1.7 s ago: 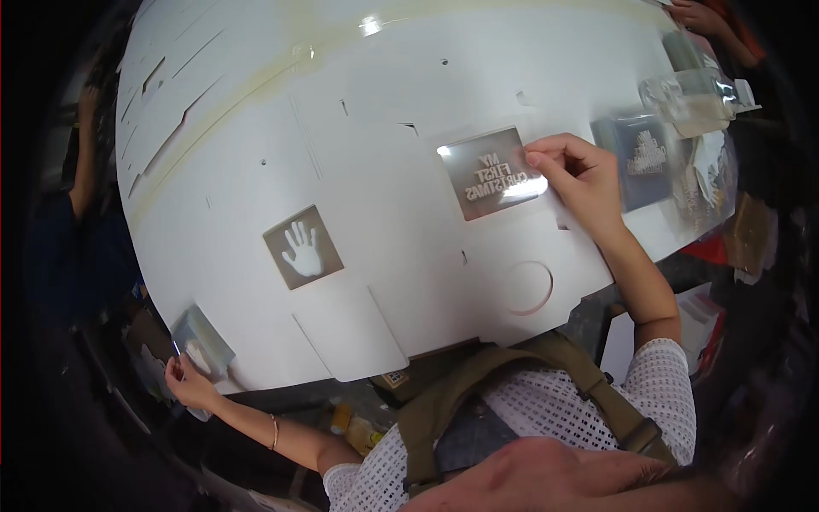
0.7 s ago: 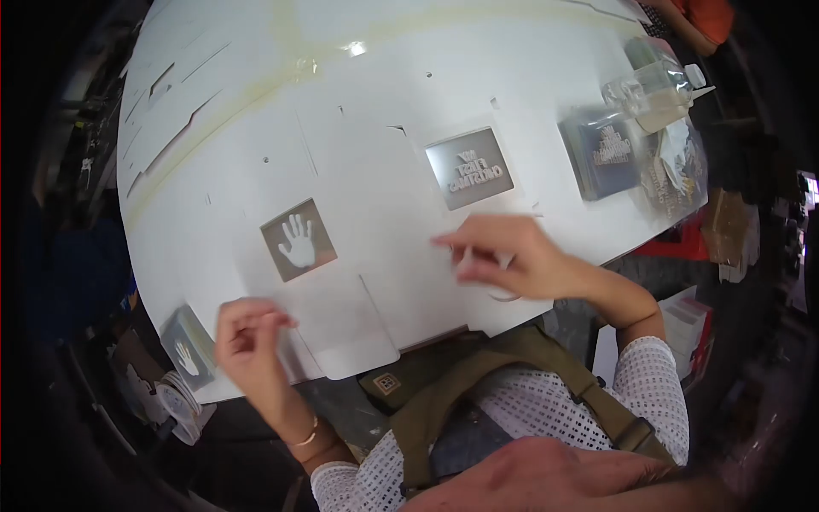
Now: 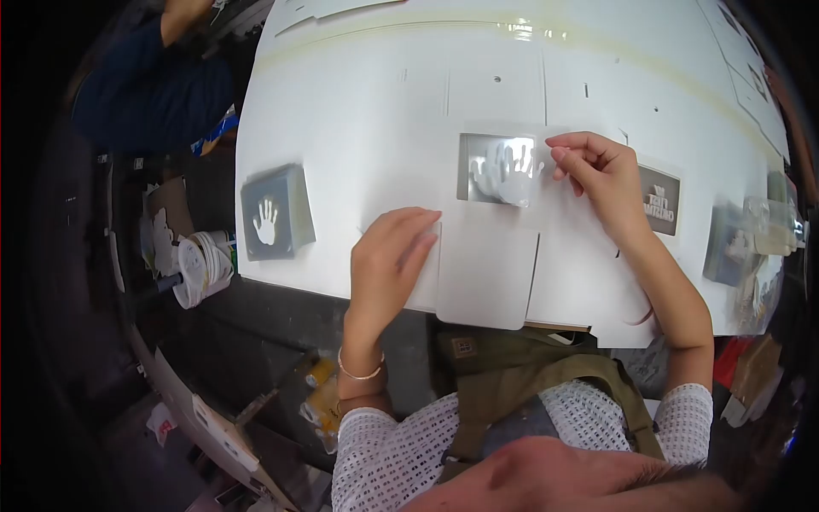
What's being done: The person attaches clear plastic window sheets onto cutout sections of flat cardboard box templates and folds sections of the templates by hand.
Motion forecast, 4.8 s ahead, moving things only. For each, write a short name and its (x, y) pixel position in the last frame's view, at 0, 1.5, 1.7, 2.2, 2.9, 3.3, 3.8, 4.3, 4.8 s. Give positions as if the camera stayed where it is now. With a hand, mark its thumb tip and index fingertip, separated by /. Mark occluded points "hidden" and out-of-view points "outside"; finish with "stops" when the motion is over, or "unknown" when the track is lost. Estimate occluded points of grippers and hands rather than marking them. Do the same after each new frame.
white cardboard box template: (352, 6) (352, 6) (352, 6) outside (591, 148) (591, 208) (566, 214) (561, 195) (566, 192)
left hand: (427, 234)/(430, 214) (445, 235)/(449, 218) (372, 123)/(385, 115) outside (287, 225)/(301, 175) (328, 203)/(336, 188) (355, 196)/(356, 181) (360, 186)/(353, 173) (362, 189)/(353, 173)
right hand: (558, 151)/(550, 147) (553, 164)/(555, 120) (624, 189)/(621, 170) (674, 196)/(670, 184) (756, 222)/(728, 195) (686, 347)/(690, 330) (668, 332)/(679, 295) (663, 332)/(686, 293) (758, 249)/(766, 242)

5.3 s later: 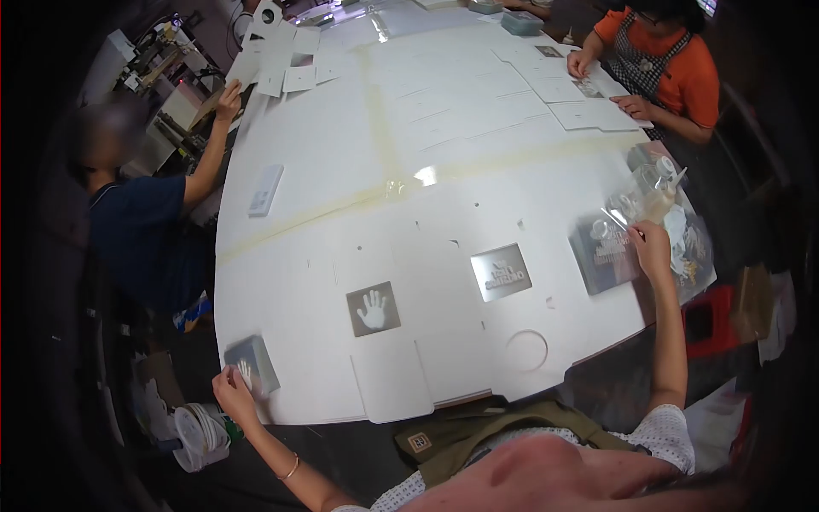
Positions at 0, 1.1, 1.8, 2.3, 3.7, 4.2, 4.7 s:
clear sheet with Christmas lettering: (609, 243) (506, 271) (506, 271) (504, 269) (496, 269) stops
clear sheet with handprint: (246, 371) (239, 378) (240, 377) (238, 377) (261, 360) (362, 316) (370, 309)
left hand: (236, 371)/(230, 367) (231, 373)/(222, 371) (231, 371)/(223, 370) (231, 372)/(223, 368) (231, 366)/(235, 357) (321, 339)/(318, 326) (332, 352)/(332, 341)
right hand: (631, 232)/(634, 233) (530, 256)/(526, 253) (527, 259)/(523, 255) (526, 263)/(523, 252) (454, 306)/(435, 293) (394, 291)/(392, 293) (394, 280)/(393, 285)

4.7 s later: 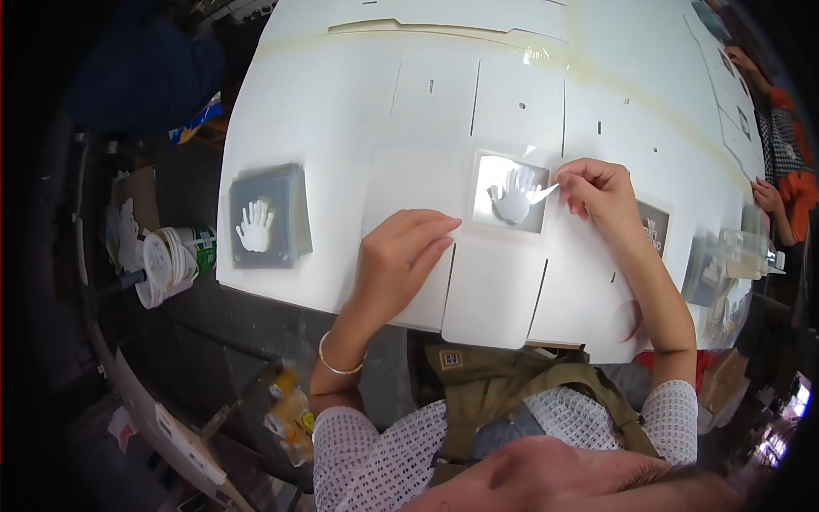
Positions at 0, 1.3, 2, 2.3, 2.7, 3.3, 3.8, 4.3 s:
white cardboard box template: (461, 12) (461, 12) (461, 12) outside outside outside outside (607, 201)
left hand: (442, 237)/(451, 221) (464, 257)/(470, 235) (470, 199)/(469, 162) (412, 30)/(395, 31) (385, 12)/(385, 26) outside outside (384, 113)/(398, 81)
right hand: (565, 176)/(558, 181) (562, 182)/(554, 186) (676, 214)/(673, 206) (685, 229)/(681, 224) (686, 254)/(690, 245) (677, 252)/(679, 244) (709, 228)/(682, 211) (713, 315)/(701, 301)

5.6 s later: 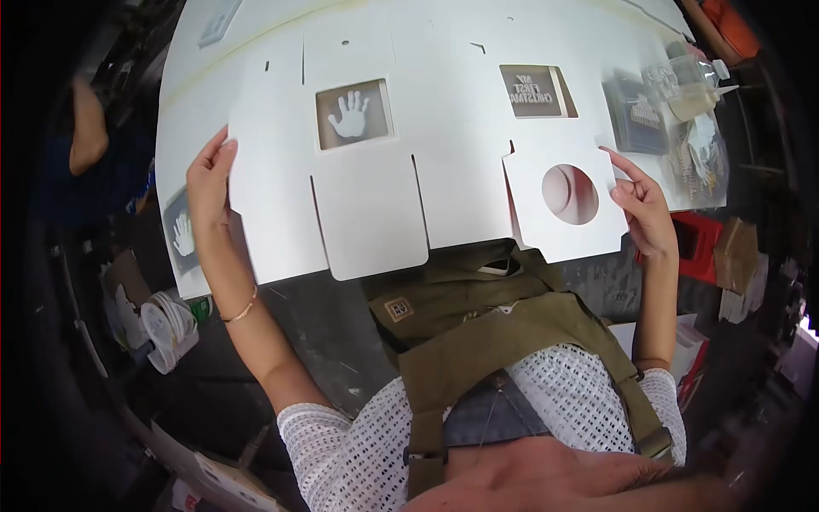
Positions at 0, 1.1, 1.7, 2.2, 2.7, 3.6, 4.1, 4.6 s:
white cardboard box template: (429, 134) (431, 118) stops
clear sheet with Christmas lettering: hidden hidden (644, 123) (647, 127) (687, 117) (537, 94) (532, 94) (524, 85)
clear sheet with handprint: hidden hidden (185, 227) (186, 244) stops
left hand: (235, 139)/(232, 128) (249, 155)/(241, 150) (157, 205)/(150, 199) (167, 235)/(158, 236) (163, 234)/(154, 234) (163, 237)/(155, 236) (162, 236)/(155, 235) (156, 236)/(142, 235)
right hand: (611, 189)/(604, 152) (595, 189)/(594, 158) (658, 119)/(666, 110) (669, 112)/(672, 122) (706, 114)/(704, 104) (565, 88)/(561, 84) (565, 94)/(562, 88) (576, 84)/(575, 62)

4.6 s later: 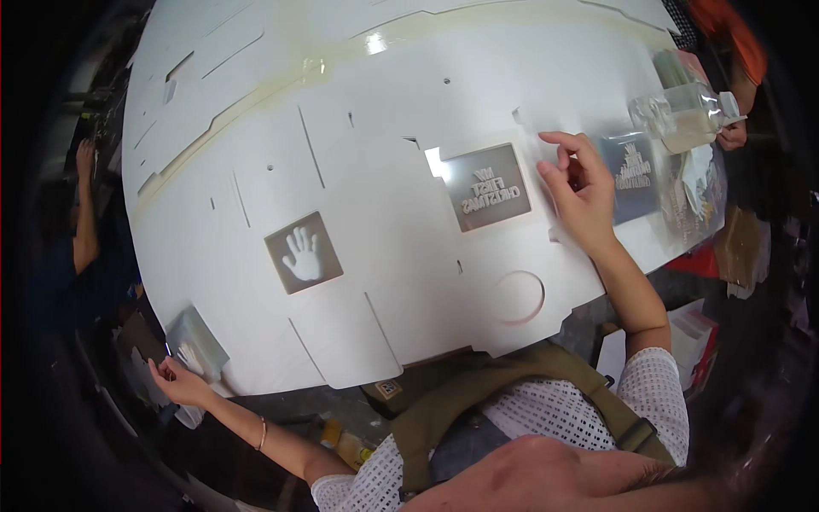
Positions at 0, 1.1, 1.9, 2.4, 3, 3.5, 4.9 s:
clear sheet with handprint: (189, 356) (300, 272) (301, 254) (300, 257) (300, 257) (300, 257) hidden
white cardboard box template: (211, 58) (211, 58) (211, 58) (211, 58) (211, 58) (210, 60) (381, 228)
left hand: (166, 358)/(154, 359) (255, 346)/(237, 331) (297, 338)/(280, 319) (303, 334)/(285, 315) (241, 321)/(227, 294) (157, 155)/(167, 150) (215, 278)/(217, 270)
right hand: (545, 167)/(543, 139) (314, 226)/(312, 223) (306, 201)/(307, 200) (308, 201)/(306, 201) (408, 161)/(395, 154) (500, 161)/(492, 156) (570, 309)/(571, 259)

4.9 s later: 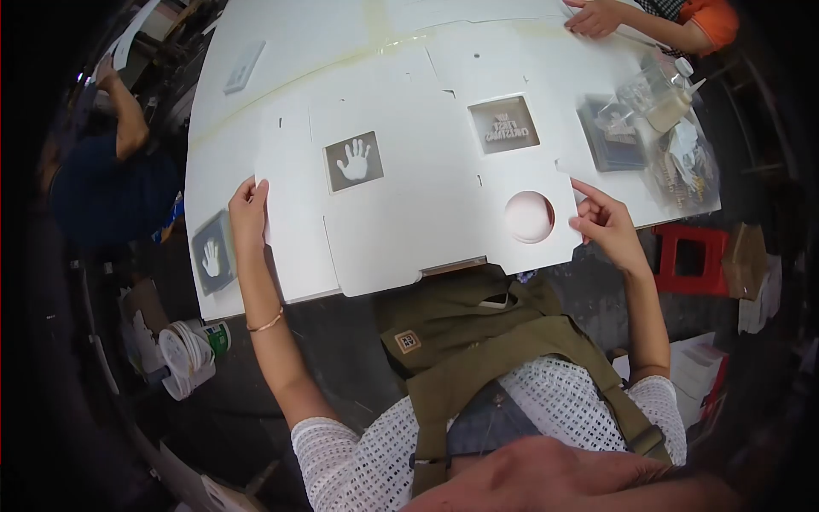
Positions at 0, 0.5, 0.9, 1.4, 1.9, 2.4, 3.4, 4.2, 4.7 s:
clear sheet with Christmas lettering: hidden hidden hidden (620, 135) (622, 133) (647, 120) (507, 134) (503, 126) (498, 122)
clear sheet with handprint: hidden hidden hidden (213, 242) (213, 253) (211, 262) (210, 256) (178, 243) (364, 202)
left hand: (266, 182)/(268, 181) (265, 188)/(257, 183) (266, 194)/(262, 191) (270, 191)/(256, 176) (196, 260)/(188, 258) (200, 272)/(194, 274) (198, 254)/(191, 260) (157, 267)/(155, 270) (342, 215)/(337, 212)
right hand: (577, 222)/(573, 182) (575, 217)/(570, 184) (610, 186)/(603, 164) (639, 124)/(640, 121) (642, 126)/(644, 131) (672, 119)/(670, 113) (535, 120)/(533, 119) (540, 125)/(535, 111) (430, 195)/(404, 175)

